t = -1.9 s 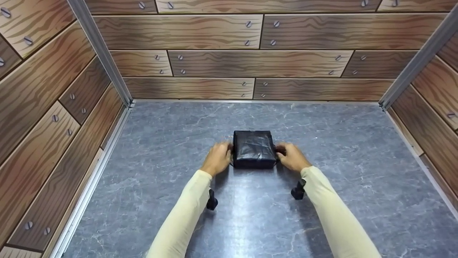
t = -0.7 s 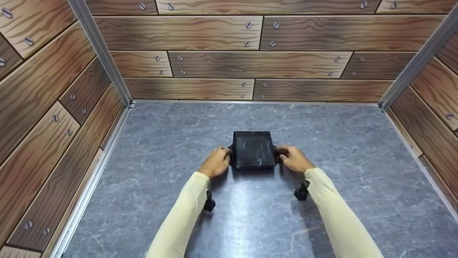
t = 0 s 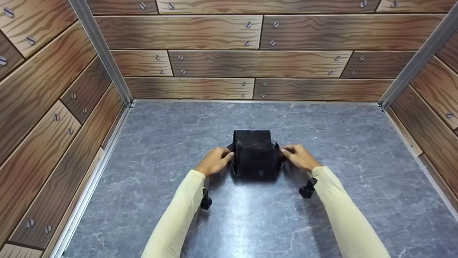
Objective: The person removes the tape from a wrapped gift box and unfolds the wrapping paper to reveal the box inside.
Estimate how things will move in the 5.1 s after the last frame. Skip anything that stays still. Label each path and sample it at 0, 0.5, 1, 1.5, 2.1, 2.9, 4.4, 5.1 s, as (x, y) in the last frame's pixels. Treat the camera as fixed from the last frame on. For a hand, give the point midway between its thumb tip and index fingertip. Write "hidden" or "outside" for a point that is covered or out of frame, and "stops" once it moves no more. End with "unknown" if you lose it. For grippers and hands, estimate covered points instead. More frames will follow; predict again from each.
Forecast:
black wrapping paper: (255, 154) (254, 160) (256, 167) (256, 171) stops
left hand: (239, 159) (238, 169) (241, 170) (240, 179) (238, 177) (237, 177) (246, 152) (247, 149)
right hand: (286, 153) (285, 160) (285, 162) (285, 171) (287, 175) (286, 177) (277, 153) (277, 149)

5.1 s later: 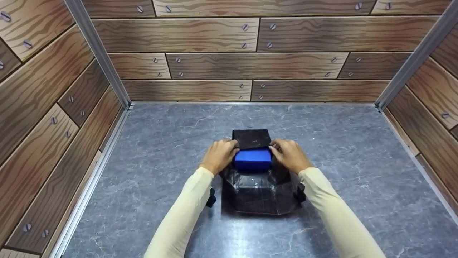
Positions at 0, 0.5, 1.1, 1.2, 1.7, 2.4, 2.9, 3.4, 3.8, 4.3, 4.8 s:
black wrapping paper: (255, 175) (256, 174) (256, 174) (256, 174) (256, 172) (255, 168) (255, 167) stops
left hand: (245, 151) (246, 151) (243, 145) (242, 144) (239, 140) (234, 142) (234, 141) (235, 139) (236, 141) (235, 141) (233, 137)
right hand: (275, 150) (274, 150) (276, 146) (276, 145) (276, 140) (279, 140) (277, 138) stops

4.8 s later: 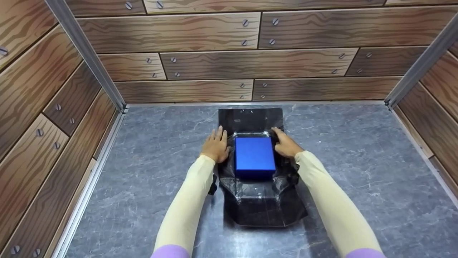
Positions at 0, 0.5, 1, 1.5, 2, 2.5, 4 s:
left hand: (234, 142) (235, 143) (238, 140) (237, 141) (237, 142) (240, 156) unknown
right hand: (281, 140) (280, 138) (277, 137) (277, 140) (277, 140) (280, 152) (286, 179)

